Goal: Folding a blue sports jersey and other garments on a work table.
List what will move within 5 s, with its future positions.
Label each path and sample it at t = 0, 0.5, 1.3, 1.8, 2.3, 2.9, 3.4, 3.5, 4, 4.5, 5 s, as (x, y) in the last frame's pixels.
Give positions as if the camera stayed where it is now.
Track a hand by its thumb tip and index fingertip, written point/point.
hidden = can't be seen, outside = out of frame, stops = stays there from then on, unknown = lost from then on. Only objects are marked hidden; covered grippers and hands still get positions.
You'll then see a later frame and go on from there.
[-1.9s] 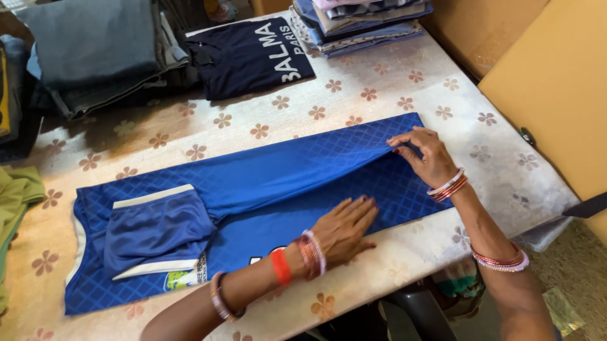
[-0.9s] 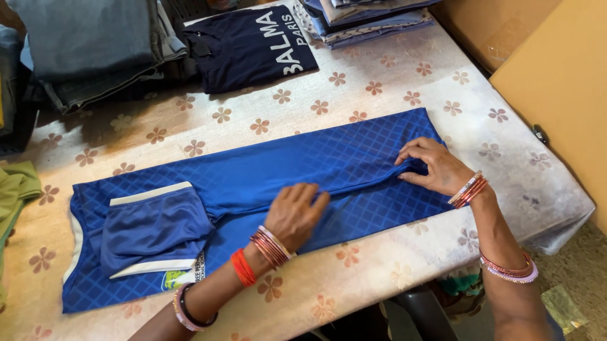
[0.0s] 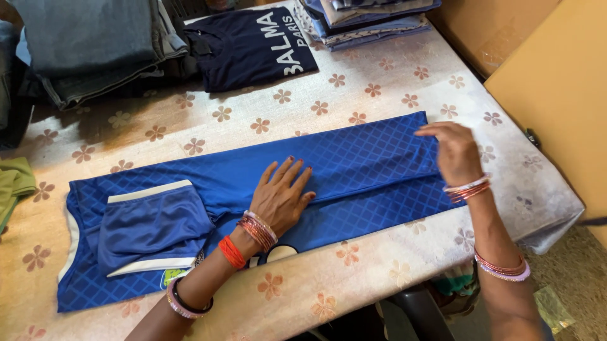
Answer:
blue sports jersey: (258, 208) (260, 209) (254, 211) (258, 214) (248, 213) (229, 215) stops
left hand: (313, 195)/(308, 168) (316, 200)/(311, 164) (314, 197)/(308, 162) (314, 196)/(307, 162) (313, 197)/(307, 162) (296, 174)/(290, 148) stops
right hand: (442, 132)/(420, 133) (372, 151)/(371, 124) (416, 153)/(443, 148) (415, 153)/(439, 133) (400, 141)/(403, 132) (339, 174)/(327, 147) (345, 170)/(333, 147) (360, 169)/(351, 147) (351, 229)/(332, 198) (329, 188)/(316, 154) (309, 192)/(301, 158)

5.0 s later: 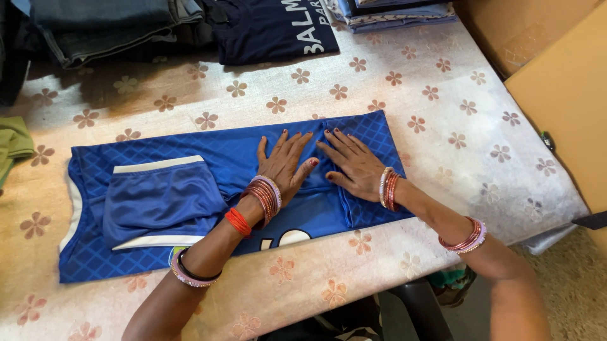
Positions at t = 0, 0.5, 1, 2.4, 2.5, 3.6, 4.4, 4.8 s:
left hand: (316, 160)/(309, 133) (320, 166)/(314, 144) (321, 167)/(314, 147) (322, 168)/(316, 152) (322, 167)/(316, 146) (317, 164)/(315, 145) (331, 173)/(316, 128) (326, 162)/(313, 119)
right hand: (326, 177)/(319, 142) (329, 171)/(334, 140) (334, 171)/(326, 151) (344, 166)/(339, 161) (346, 163)/(343, 159) (337, 218)/(338, 209) (339, 187)/(337, 145) (351, 214)/(344, 170)

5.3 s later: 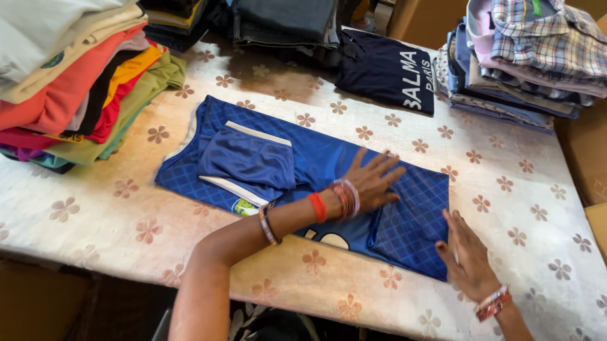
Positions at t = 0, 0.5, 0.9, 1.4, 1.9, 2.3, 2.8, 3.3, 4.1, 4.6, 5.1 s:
blue sports jersey: (308, 185) (301, 184) (302, 185) (302, 183) (301, 183) (299, 179) (274, 170) (269, 164) (249, 161) (250, 169) (248, 170)
left hand: (398, 200)/(402, 167) (392, 268)/(394, 244) (387, 253)/(384, 237) (388, 231)/(390, 223) (387, 226)/(387, 219) (374, 213)/(383, 205) (321, 158)/(331, 163) (327, 152)/(330, 152) (239, 156)/(235, 144) (228, 180)/(231, 173) (232, 197)/(239, 193)
right hand: (440, 243)/(448, 211) (421, 181)/(430, 158) (396, 177)/(408, 155) (392, 174)/(405, 170) (388, 174)/(384, 150) (394, 172)/(384, 169) (367, 141)/(359, 147) (353, 133)/(353, 127) (248, 99)/(250, 96) (226, 106)/(233, 102) (223, 105)/(227, 94)

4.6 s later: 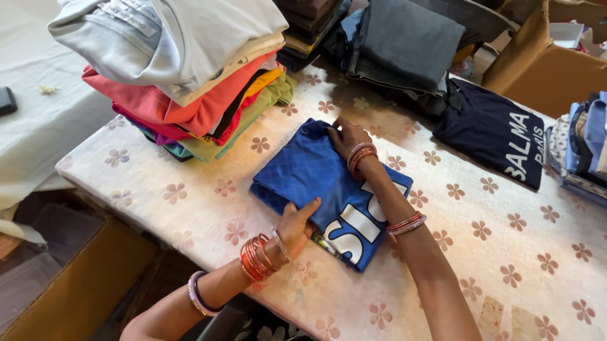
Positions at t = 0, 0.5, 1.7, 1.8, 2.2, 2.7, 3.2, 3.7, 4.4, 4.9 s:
blue sports jersey: (330, 191) (329, 192) (372, 197) (397, 205) (449, 227) (454, 235) stops
left hand: (316, 199)/(318, 192) (315, 215)/(321, 213) (431, 272)/(418, 270) (459, 280)/(447, 276) (522, 286)/(517, 283) (424, 266)/(434, 224) (458, 230)/(463, 194) (427, 181)/(423, 156) (449, 197)/(461, 163) (455, 236)/(463, 208)
right hand: (328, 129)/(334, 127) (327, 128)/(333, 118) (459, 184)/(457, 179) (486, 191)/(485, 185) (544, 218)/(551, 206) (475, 278)/(489, 237) (497, 262)/(511, 222) (510, 227)/(521, 206) (518, 222)/(535, 203) (459, 251)/(473, 216)

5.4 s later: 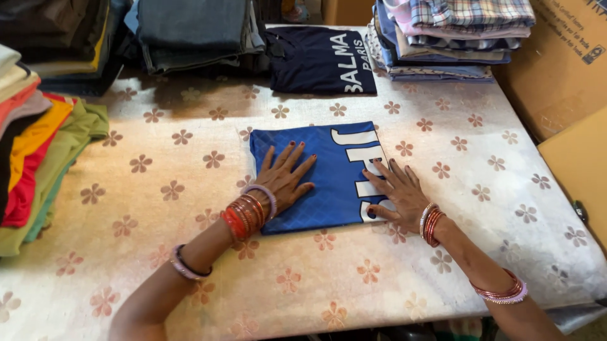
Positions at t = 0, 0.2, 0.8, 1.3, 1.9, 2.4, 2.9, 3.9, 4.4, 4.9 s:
blue sports jersey: (322, 177) (322, 177) (328, 174) (328, 173) (333, 171) (335, 170) (334, 168) (328, 143) (329, 46) (326, 55)
left hand: (314, 185)/(313, 154) (280, 195)/(280, 165) (257, 222)/(283, 187) (278, 213)/(286, 194) (277, 210)/(288, 185) (271, 201)/(287, 186) (278, 206)/(293, 182) (278, 135)/(281, 133) (288, 0)/outside (299, 40)/(288, 30)
right hand: (367, 211)/(365, 172) (381, 192)/(379, 168) (411, 199)/(386, 182) (401, 193)/(388, 179) (405, 190)/(397, 180) (404, 184)/(399, 180) (404, 183)/(396, 181) (379, 151)/(372, 137) (383, 31)/(378, 20) (365, 46)/(372, 31)

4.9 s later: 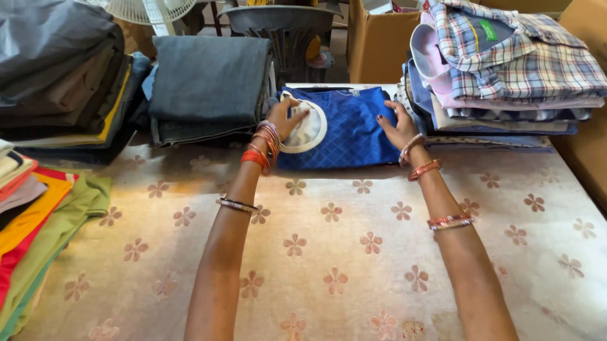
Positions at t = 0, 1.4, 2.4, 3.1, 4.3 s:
left hand: (308, 113)/(297, 102) (320, 115)/(298, 102) (321, 132)/(311, 104) (354, 272)/(364, 236) (352, 285)/(372, 228)
right hand: (379, 117)/(388, 101) (346, 136)/(355, 112) (340, 139)/(343, 114) (305, 161)/(303, 130) (324, 197)/(300, 189)

